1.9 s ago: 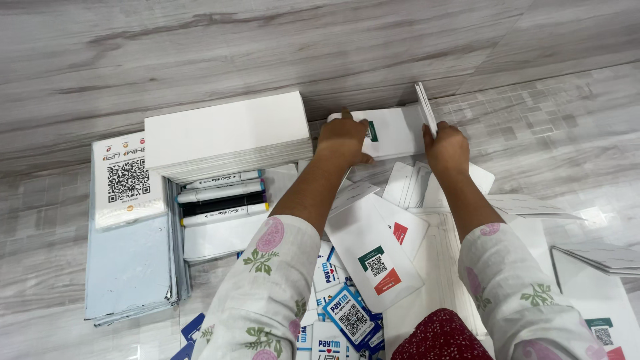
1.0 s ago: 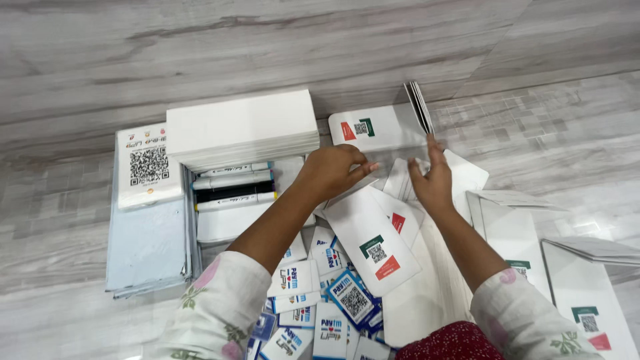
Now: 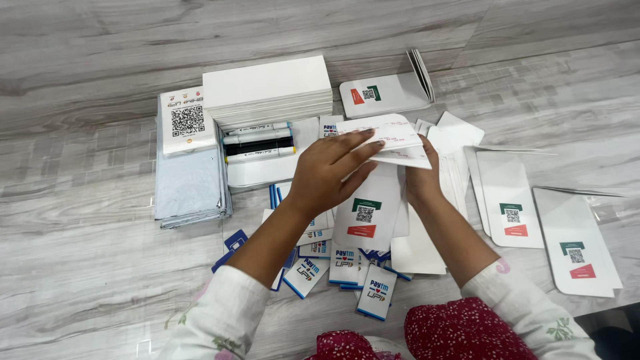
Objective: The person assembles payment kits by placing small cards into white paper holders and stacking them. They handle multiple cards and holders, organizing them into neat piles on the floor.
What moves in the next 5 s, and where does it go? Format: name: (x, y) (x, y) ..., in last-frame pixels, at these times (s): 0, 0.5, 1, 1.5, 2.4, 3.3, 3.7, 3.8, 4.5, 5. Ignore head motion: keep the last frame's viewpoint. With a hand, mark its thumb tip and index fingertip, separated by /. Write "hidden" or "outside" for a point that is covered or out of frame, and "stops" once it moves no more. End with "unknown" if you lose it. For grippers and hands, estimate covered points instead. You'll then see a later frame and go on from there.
white folded QR stands: (370, 190) (344, 185) (346, 194) (346, 194) (336, 198) (375, 108) (384, 85) (387, 84) (392, 83) (386, 77)
left hand: (371, 161)/(373, 141) (327, 192)/(322, 166) (321, 197)/(332, 181) (327, 201)/(323, 191) (305, 218)/(300, 213) (347, 128)/(340, 126) (369, 108)/(320, 104) (375, 113)/(319, 97) (367, 108)/(369, 98) (370, 108)/(372, 88)
right hand: (404, 139)/(402, 134) (393, 170)/(383, 169) (397, 152)/(387, 143) (377, 199)/(365, 170) (371, 193)/(368, 166) (435, 119)/(440, 100) (446, 108)/(454, 102) (445, 106)/(453, 99) (446, 103)/(454, 89) (439, 97)/(442, 79)

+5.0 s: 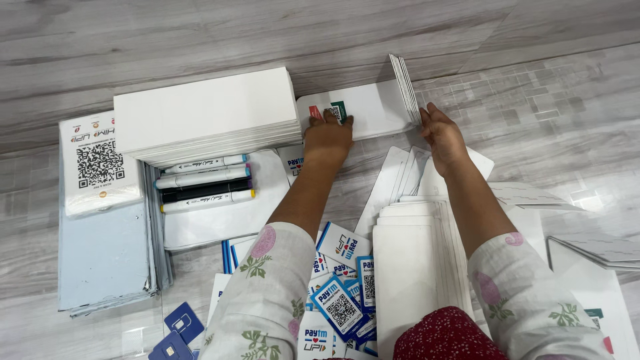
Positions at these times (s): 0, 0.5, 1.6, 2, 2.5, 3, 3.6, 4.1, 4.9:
nested stack of white QR stands: (368, 109) (354, 119) stops
white folded QR stands: (527, 223) (527, 223) (454, 195) (345, 251) (322, 256) (249, 241) (262, 271) (290, 279) (279, 271)
white folded QR stands: (590, 290) (590, 290) (590, 290) (590, 290) (536, 290) (332, 288) (336, 299) (341, 297) (337, 311)
left hand: (346, 141)/(349, 117) (351, 188)/(354, 162) (377, 294)/(359, 252) (331, 277)/(326, 257) (301, 278)/(301, 267) (216, 274)/(212, 257) (227, 295)/(228, 282) (256, 302)/(257, 288) (251, 298)/(252, 273)
right hand: (425, 133)/(430, 107) (412, 176)/(415, 144) (509, 190)/(504, 184) (454, 285)/(447, 227) (572, 242)/(560, 237) (374, 251)/(373, 245) (350, 263)/(336, 251) (367, 265)/(366, 260) (354, 279)/(359, 277)

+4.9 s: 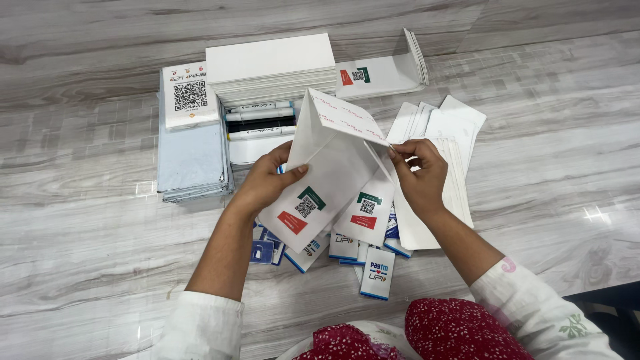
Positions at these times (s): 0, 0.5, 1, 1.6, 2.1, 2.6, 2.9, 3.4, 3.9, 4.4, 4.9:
nested stack of white QR stands: (383, 74) (383, 74) (383, 74) (383, 74) (383, 74) (383, 74) (383, 74) (383, 74) (383, 74) (383, 74) (407, 62)
white folded QR stands: (320, 175) (317, 182) (350, 155) (341, 166) (327, 172) (331, 171) (329, 172) (330, 156) (352, 77) (381, 55) (403, 58)
left hand: (306, 168)/(306, 154) (312, 174)/(306, 170) (324, 165)/(313, 163) (319, 177)/(324, 153) (292, 195)/(283, 176) (297, 189)/(289, 168) (292, 194)/(288, 184) (296, 178)/(289, 172) (317, 94)/(302, 82) (356, 51)/(332, 40) (387, 85)/(348, 46)
right hand: (391, 151)/(395, 152) (393, 151)/(398, 152) (390, 157)/(394, 119) (365, 177)/(375, 137) (366, 174)/(371, 139) (360, 203)/(369, 148) (357, 207)/(384, 144) (369, 186)/(396, 127) (447, 63)/(434, 66) (424, 83)/(423, 52) (449, 58)/(438, 43)

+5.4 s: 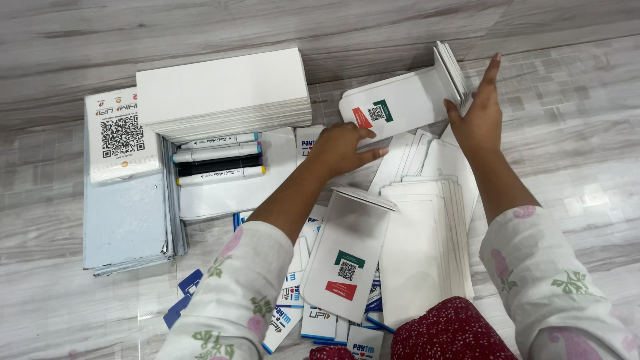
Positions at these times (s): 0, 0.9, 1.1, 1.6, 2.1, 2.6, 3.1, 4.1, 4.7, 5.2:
nested stack of white QR stands: (402, 102) (396, 109) (387, 116) (385, 128) (397, 140) (406, 130) (415, 118) (423, 127) stops
white folded QR stands: (349, 252) (377, 165) (376, 157) (380, 143) (396, 148) (408, 139) hidden hidden hidden hidden
left hand: (384, 157)/(372, 138) (389, 122)/(389, 80) (377, 173)/(351, 124) (353, 208)/(371, 147) (371, 217)/(386, 151) (401, 195)/(384, 131) (414, 186)/(412, 140) (319, 185)/(313, 155) (321, 179)/(317, 157) (386, 215)/(375, 187)
right hand: (446, 102)/(488, 58) (429, 118)/(437, 83) (432, 136)/(441, 122) (409, 150)/(406, 148) (413, 168)/(420, 151) (428, 159)/(431, 145) (444, 131)/(441, 119) (342, 147)/(346, 136) (332, 151)/(337, 134) (475, 217)/(514, 210)

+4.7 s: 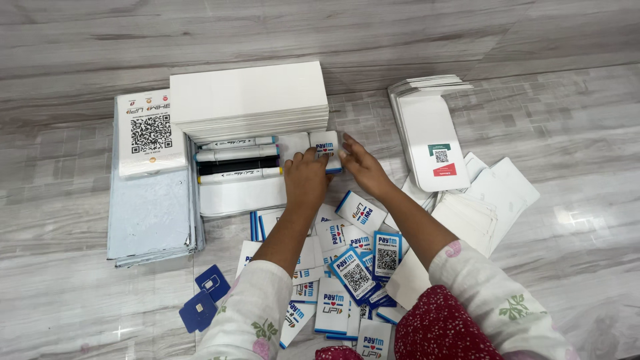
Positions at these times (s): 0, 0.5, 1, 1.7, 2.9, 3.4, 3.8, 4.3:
bunch of rounded white sleeves: (450, 235) (442, 261) (435, 260) (416, 265) (278, 261) (255, 276) (203, 303) (175, 307)
thin bunch of white envelopes: hidden hidden hidden hidden (363, 252) (352, 250) (331, 248) (319, 251)
loose pile of white envelopes: (497, 190) (497, 190) (497, 190) (485, 214) (387, 264) (379, 256) (361, 257) (329, 250)
left hand: (330, 179)/(327, 157) (393, 214)/(383, 187) (431, 225)/(396, 186) (424, 229)/(409, 210) (302, 252)/(298, 224) (345, 277)/(343, 239) (288, 311)/(286, 262) (256, 310)/(246, 257)
right hand: (343, 151)/(346, 135) (478, 218)/(514, 212) (462, 226)/(479, 226) (461, 238)/(473, 238) (444, 181)/(404, 166) (360, 258)/(355, 228) (356, 252)/(353, 225) (284, 281)/(288, 272)

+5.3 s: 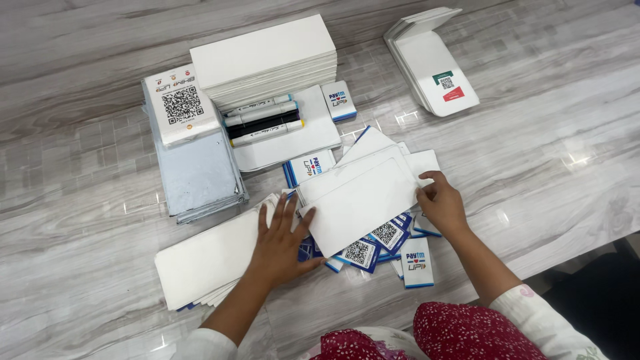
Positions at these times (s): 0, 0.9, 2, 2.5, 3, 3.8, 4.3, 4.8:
thin bunch of white envelopes: (362, 203) (409, 193) (394, 183) (387, 191) (387, 191) (377, 115) (386, 85) (389, 81)
loose pile of white envelopes: (370, 163) (370, 163) (370, 163) (370, 163) (370, 163) (370, 163) (370, 163) (378, 191)
left hand: (323, 261)/(313, 208) (387, 225)/(373, 184) (361, 196)/(346, 177) (359, 205)/(340, 169) (352, 202)/(348, 195) (368, 146)/(361, 142) (383, 138)/(361, 128) (347, 199)/(333, 168)
right hand: (416, 190)/(422, 176) (425, 168)/(434, 157) (431, 177)/(424, 163) (424, 181)/(415, 170) (420, 183)/(407, 172) (405, 160)/(392, 160) (407, 116)/(406, 116) (417, 115)/(426, 107)

